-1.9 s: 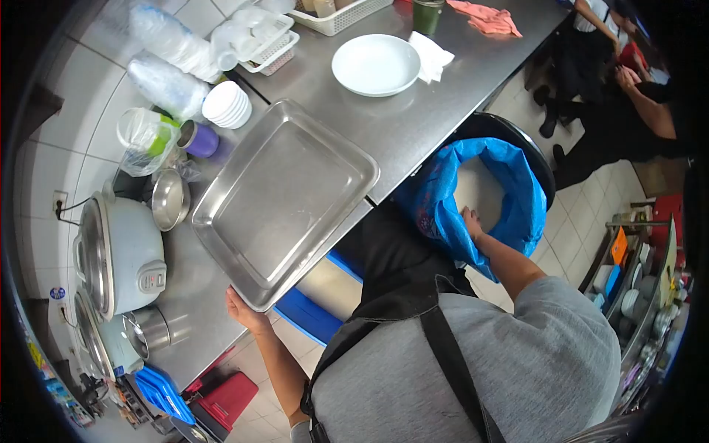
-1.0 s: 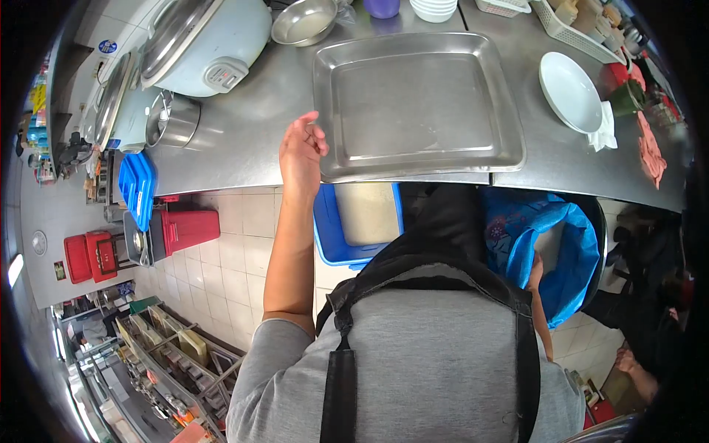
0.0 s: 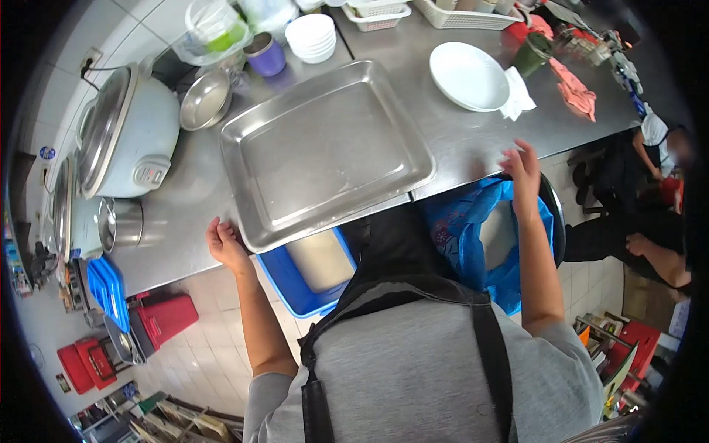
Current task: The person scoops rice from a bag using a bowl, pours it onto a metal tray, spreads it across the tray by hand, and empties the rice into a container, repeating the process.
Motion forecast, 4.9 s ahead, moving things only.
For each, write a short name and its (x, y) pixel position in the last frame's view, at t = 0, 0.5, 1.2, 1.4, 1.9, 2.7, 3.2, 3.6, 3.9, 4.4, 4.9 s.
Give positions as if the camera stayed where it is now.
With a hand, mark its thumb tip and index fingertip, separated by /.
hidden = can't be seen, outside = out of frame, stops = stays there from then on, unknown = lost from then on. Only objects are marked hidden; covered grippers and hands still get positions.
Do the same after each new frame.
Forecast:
white shallow bowl: (470, 76) (473, 86) (528, 243) (510, 234) (491, 224) (491, 223) (487, 248) (493, 246) (495, 244) (511, 248) (514, 244)
right hand: (513, 149)/(514, 141) (484, 118)/(483, 108) (550, 244)/(552, 224) (530, 243)/(536, 224) (487, 231)/(493, 217) (489, 213)/(491, 221) (515, 253)/(504, 256) (518, 260)/(497, 257) (521, 261)/(501, 254) (538, 271)/(524, 258) (544, 267)/(528, 253)

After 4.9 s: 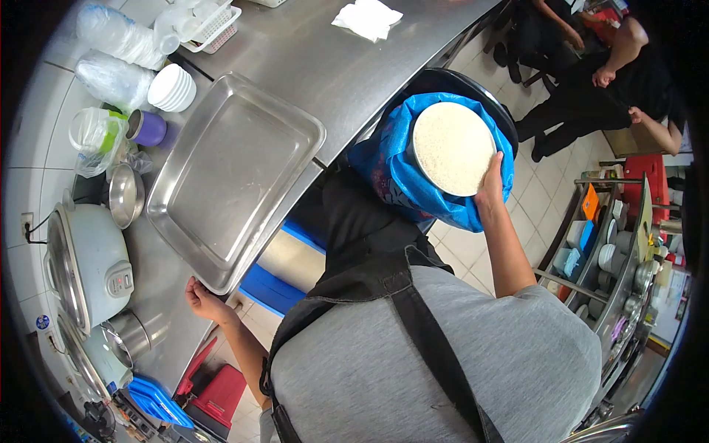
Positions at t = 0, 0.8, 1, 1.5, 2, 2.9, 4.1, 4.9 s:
white shallow bowl: (454, 148) (269, 112) (237, 125) (203, 121) (156, 152) (175, 166) (155, 161) (151, 165)
left hand: (195, 285)/(192, 278) (191, 285)/(191, 280) (190, 286)/(189, 280) (191, 286)/(189, 280) (193, 286)/(191, 280) (186, 167)/(148, 143) (174, 189)/(143, 178) (206, 192)/(176, 178)
right hand: (499, 152)/(477, 148) (299, 53)/(292, 71) (244, 65)/(252, 81) (200, 84)/(202, 78) (168, 107)/(142, 110) (171, 120)/(172, 114) (169, 118)/(169, 99) (164, 124)/(168, 99)

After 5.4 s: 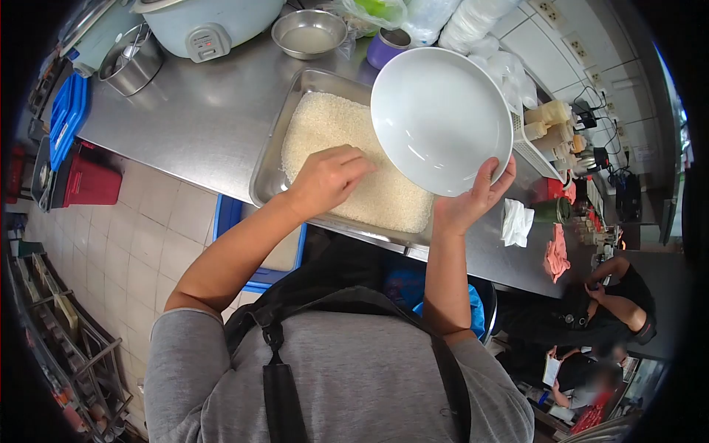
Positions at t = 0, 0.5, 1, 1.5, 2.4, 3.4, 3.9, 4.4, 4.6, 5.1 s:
white shallow bowl: (441, 122) (479, 160) (474, 181) (490, 204) (483, 197) stops
rectangular metal tray: (348, 158) (348, 158) (348, 158) (348, 158) (348, 158) (333, 167) stops
left hand: (360, 176)/(371, 168) (404, 209)/(415, 163) (389, 140)/(384, 107) (410, 178)/(413, 145) (362, 159)/(368, 134) (280, 182)/(290, 167) (293, 188)/(297, 168) (391, 225)/(404, 200) (363, 172)/(367, 147) (368, 228)/(372, 233)
right hand: (492, 160)/(503, 151) (493, 190)/(479, 177) (500, 205)/(487, 189) (512, 231)/(502, 219) (480, 241)/(485, 235) (405, 245)/(427, 211) (401, 252)/(417, 210) stops

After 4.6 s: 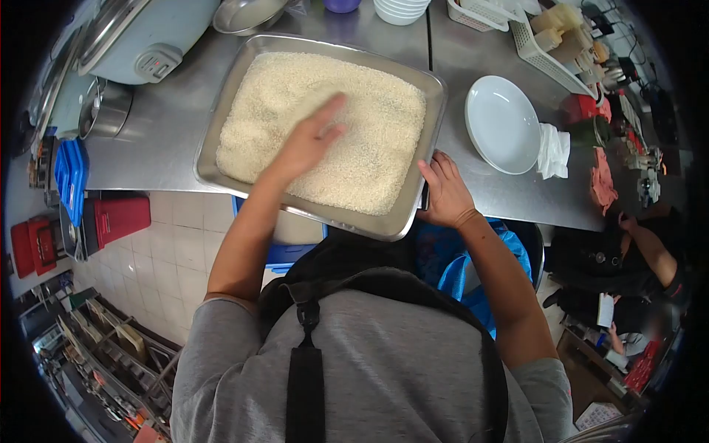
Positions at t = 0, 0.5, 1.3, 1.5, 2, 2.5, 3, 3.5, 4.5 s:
left hand: (343, 129)/(342, 99) (356, 194)/(369, 195) (331, 99)/(346, 95) (405, 113)/(404, 98) (327, 83)/(319, 72) (241, 127)/(233, 111) (296, 89)/(302, 79) (318, 86)/(325, 83) (341, 144)/(353, 118)

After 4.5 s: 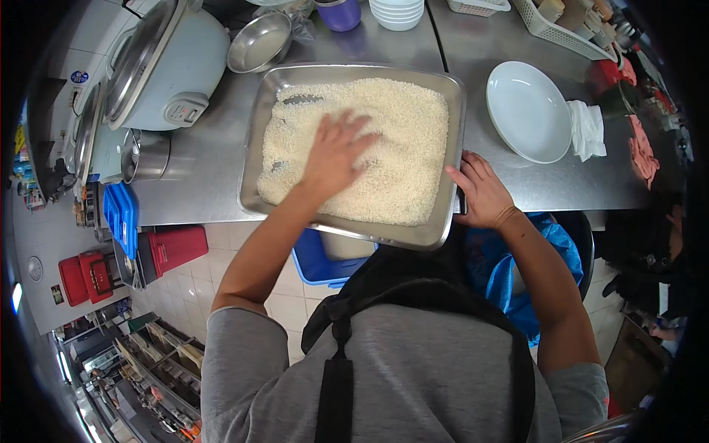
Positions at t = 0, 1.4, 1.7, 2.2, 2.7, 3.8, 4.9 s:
rectangular metal tray: (354, 153) (355, 153) (355, 153) (356, 152) (354, 153) (354, 151) (276, 302)
left hand: (371, 161)/(377, 134) (320, 208)/(305, 168) (396, 182)/(393, 149) (384, 131)/(389, 100) (352, 170)/(328, 144) (256, 145)/(242, 136) (265, 359)/(267, 355)

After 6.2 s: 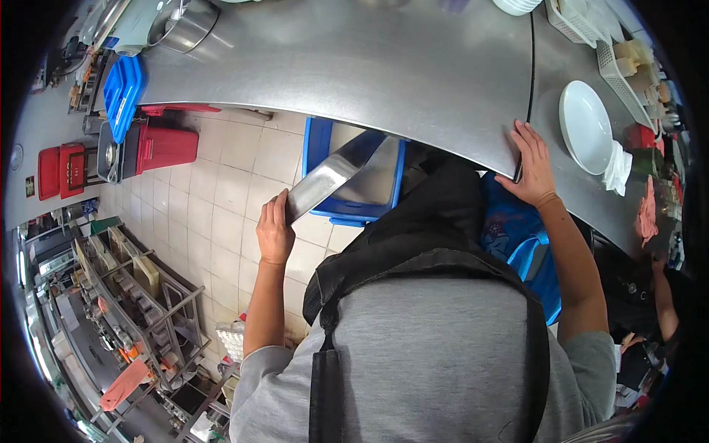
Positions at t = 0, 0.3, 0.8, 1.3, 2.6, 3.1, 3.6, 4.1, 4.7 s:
white shallow bowl: (585, 127) (585, 127) (585, 127) (585, 127) (529, 267) (527, 263) (514, 259) (531, 253) (515, 258)
rectangular metal tray: (336, 177) (328, 185) (274, 201) (291, 119) (477, 106) stops
left hand: (281, 213)/(284, 189) (270, 221)/(274, 197) (207, 247)/(204, 222) (214, 207)/(210, 190) (385, 71)/(382, 70) (389, 72)/(386, 71) (392, 70)/(388, 70) stops
right hand: (504, 175)/(513, 130) (505, 175)/(514, 130) (504, 178)/(515, 132) (549, 141)/(557, 131) (513, 262)/(533, 253) (524, 270)/(525, 275) (501, 271)/(498, 274) (524, 264)/(541, 257) (536, 250)/(534, 253)

